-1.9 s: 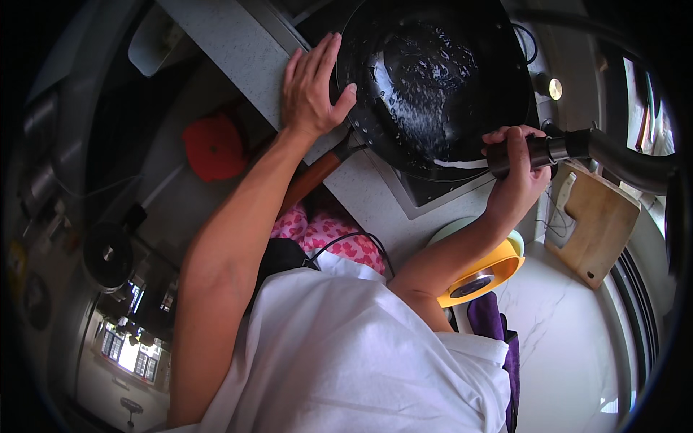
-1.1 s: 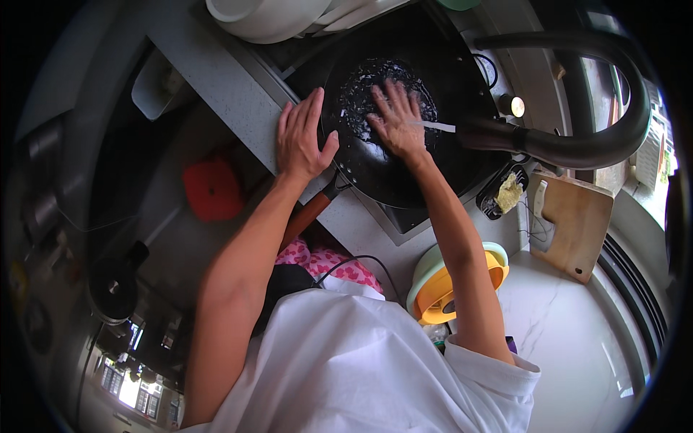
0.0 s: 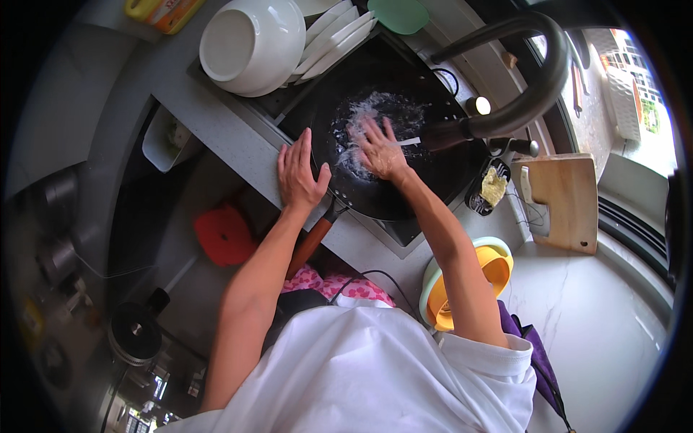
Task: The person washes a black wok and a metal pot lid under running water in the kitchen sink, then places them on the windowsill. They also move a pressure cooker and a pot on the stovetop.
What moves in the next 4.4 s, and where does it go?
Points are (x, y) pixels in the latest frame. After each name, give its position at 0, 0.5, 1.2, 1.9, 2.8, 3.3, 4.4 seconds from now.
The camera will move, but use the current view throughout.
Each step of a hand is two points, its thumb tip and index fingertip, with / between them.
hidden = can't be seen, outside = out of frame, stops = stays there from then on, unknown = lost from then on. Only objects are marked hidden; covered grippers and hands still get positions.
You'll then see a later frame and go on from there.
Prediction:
round brass faucet knob: (479, 106) (477, 101) (469, 101) (481, 108) (478, 103) (484, 106) (472, 93)
left hand: (325, 167)/(307, 132) (376, 146)/(383, 124) (397, 140)/(396, 115) (403, 158)/(409, 136) (388, 167)/(399, 127) (386, 172)/(404, 122) (368, 177)/(386, 146)
right hand: (359, 153)/(355, 129) (475, 95)/(476, 99) (466, 94)/(463, 98) (479, 103)/(479, 105) (472, 99)/(477, 98) (481, 92)/(487, 109) (467, 86)/(474, 90)

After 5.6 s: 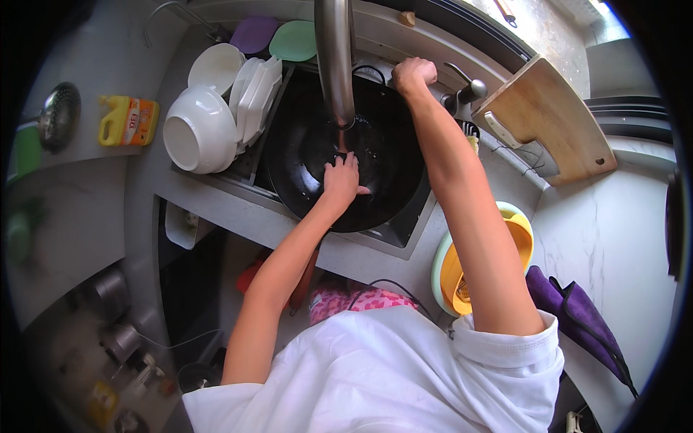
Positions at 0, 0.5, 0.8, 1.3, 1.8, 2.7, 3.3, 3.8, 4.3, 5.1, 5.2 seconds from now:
black wok with wooden handle: (344, 154) (344, 154) (344, 154) (346, 150) (344, 141) (328, 143) (321, 141) (310, 135) (322, 173) (391, 301) (407, 308)
left hand: (365, 192)/(354, 158) (322, 160)/(309, 166) (294, 163)/(287, 171) (298, 262)/(309, 277) (334, 277)/(328, 286) (314, 273)/(308, 275) (296, 273)/(288, 276) (261, 267)/(253, 271) (231, 275)/(228, 276) (206, 322)/(208, 312) (211, 332)/(214, 321)
right hand: (405, 71)/(407, 76) (396, 69)/(405, 66) (395, 122)/(417, 104) (397, 174)/(423, 152) (381, 174)/(405, 152) (304, 217)/(316, 203) (283, 216)/(292, 229) (259, 208)/(263, 221) (256, 217)/(253, 229) (252, 301)/(247, 292) (258, 311)/(253, 299)

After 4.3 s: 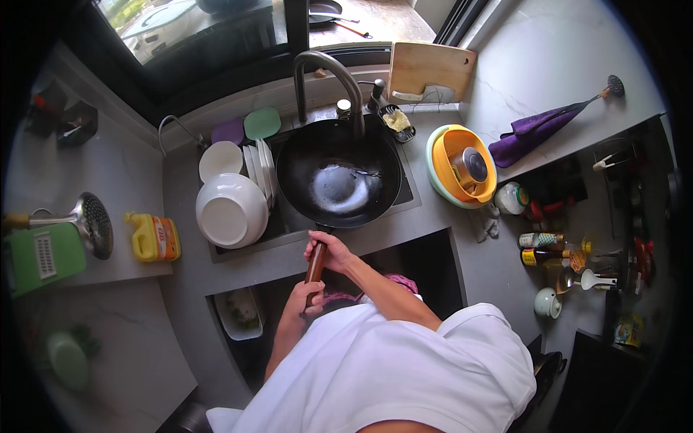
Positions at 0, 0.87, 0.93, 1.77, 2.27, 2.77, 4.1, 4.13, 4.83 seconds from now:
black wok with wooden handle: (338, 173) (430, 194) (440, 187) outside outside (395, 4) stops
left hand: (320, 284)/(318, 288) (329, 312)/(324, 310) (340, 310)/(335, 308) (438, 49)/(435, 52) (395, 26)/(393, 28) (365, 20)/(363, 25) (401, 105)/(402, 92) (398, 115)/(401, 99) (356, 221)/(353, 214)
right hand: (313, 232)/(315, 243) (354, 261)/(346, 261) (363, 258)/(354, 257) (405, 22)/(408, 26) (377, 15)/(377, 17) (362, 15)/(360, 17) (395, 50)/(393, 55) (388, 58)/(386, 64) (422, 237)/(430, 221)

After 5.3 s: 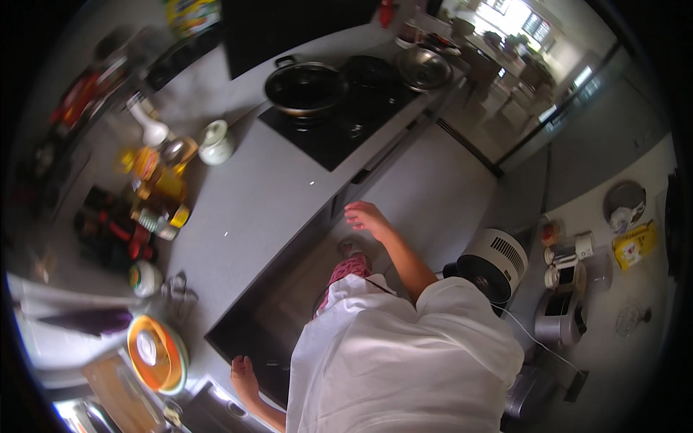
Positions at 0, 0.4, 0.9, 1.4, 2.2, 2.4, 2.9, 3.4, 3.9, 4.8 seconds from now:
steel pot lid with glass center: (424, 68) (424, 68) (427, 71) (436, 47) (190, 361) (202, 408) outside outside outside outside
left hand: (246, 359)/(242, 357) (287, 248)/(284, 252) (317, 222)/(316, 228) (312, 265)/(315, 265) (236, 412)/(230, 398) (258, 425)/(255, 418) outside outside outside outside
right hand: (349, 211)/(347, 209) (438, 124)/(434, 125) (433, 94)/(439, 97) (459, 85)/(463, 82) (228, 269)/(219, 264) (208, 336)/(204, 332) (191, 403)/(193, 400) (186, 428)/(182, 424) outside outside

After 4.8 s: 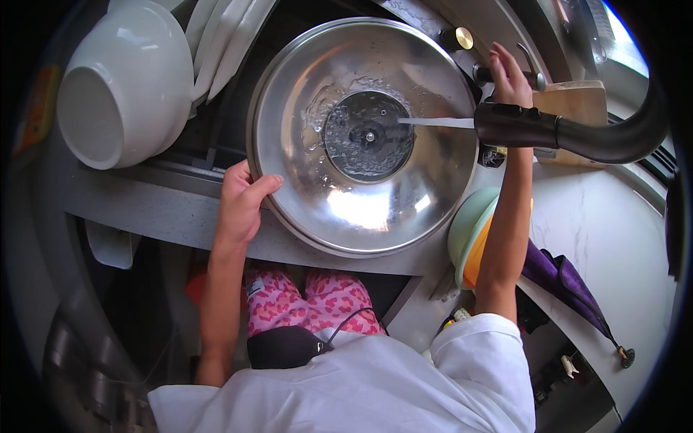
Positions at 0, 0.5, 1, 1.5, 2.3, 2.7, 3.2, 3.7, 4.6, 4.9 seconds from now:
steel pot lid with glass center: (365, 136) (365, 132) (363, 132) (363, 148) (332, 88) (386, 98) (363, 116) (364, 138) (396, 135) (384, 124)
pull-out faucet spray head: (514, 124) (514, 124) (514, 124) (514, 124) (514, 124) (514, 124) (514, 124) (514, 124) (441, 90) (434, 88)
left hand: (277, 180)/(282, 171) (290, 186)/(293, 180) (286, 185)/(288, 180) (273, 196)/(276, 188) (275, 140)/(261, 118) (331, 119)/(339, 106) (358, 125)/(363, 102) (339, 176)/(349, 133) (378, 167)/(396, 142) (367, 164)/(382, 137)
right hand: (490, 57)/(492, 48) (369, 145)/(384, 108) (374, 153)/(381, 119) (459, 180)/(498, 152) (478, 151)/(497, 134) (442, 147)/(457, 132) (391, 178)/(390, 172) (431, 168)/(430, 156) (421, 84)/(435, 66) (416, 75)/(426, 70)

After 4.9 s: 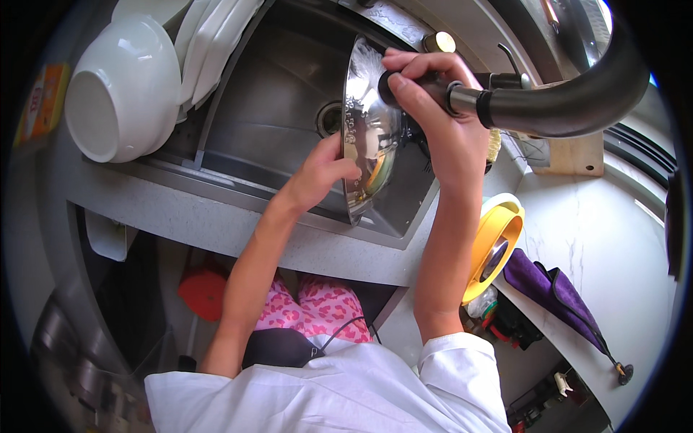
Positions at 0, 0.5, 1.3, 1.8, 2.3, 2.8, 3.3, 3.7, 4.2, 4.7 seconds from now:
steel pot lid with glass center: (374, 130) (342, 136) (323, 129) (316, 113) (327, 125) (353, 166) (347, 196) (354, 214) (375, 201) (446, 210)
pull-out faucet spray head: (417, 91) (428, 148) (460, 100) (459, 112) stops
round brass faucet knob: (440, 43) (440, 43) (440, 43) (440, 43) (443, 45) (445, 47) (426, 49) (432, 45) (475, 55) (475, 55)
left hand: (356, 169)/(372, 143) (319, 156)/(332, 125) (270, 140)/(287, 150) (269, 144)/(284, 155) (284, 152)/(307, 151) (310, 168)/(335, 169) (283, 175)/(312, 175) (284, 193)/(319, 189) (370, 197)/(385, 203) (414, 340)/(402, 317)
right hand: (397, 79)/(408, 74) (412, 125)/(418, 125) (432, 86)/(452, 63) (536, 71)/(473, 35) (440, 38)/(440, 43) (442, 43)/(445, 47) (422, 42)/(422, 47) (419, 39)/(423, 41) (429, 189)/(438, 143) (541, 198)/(527, 179)

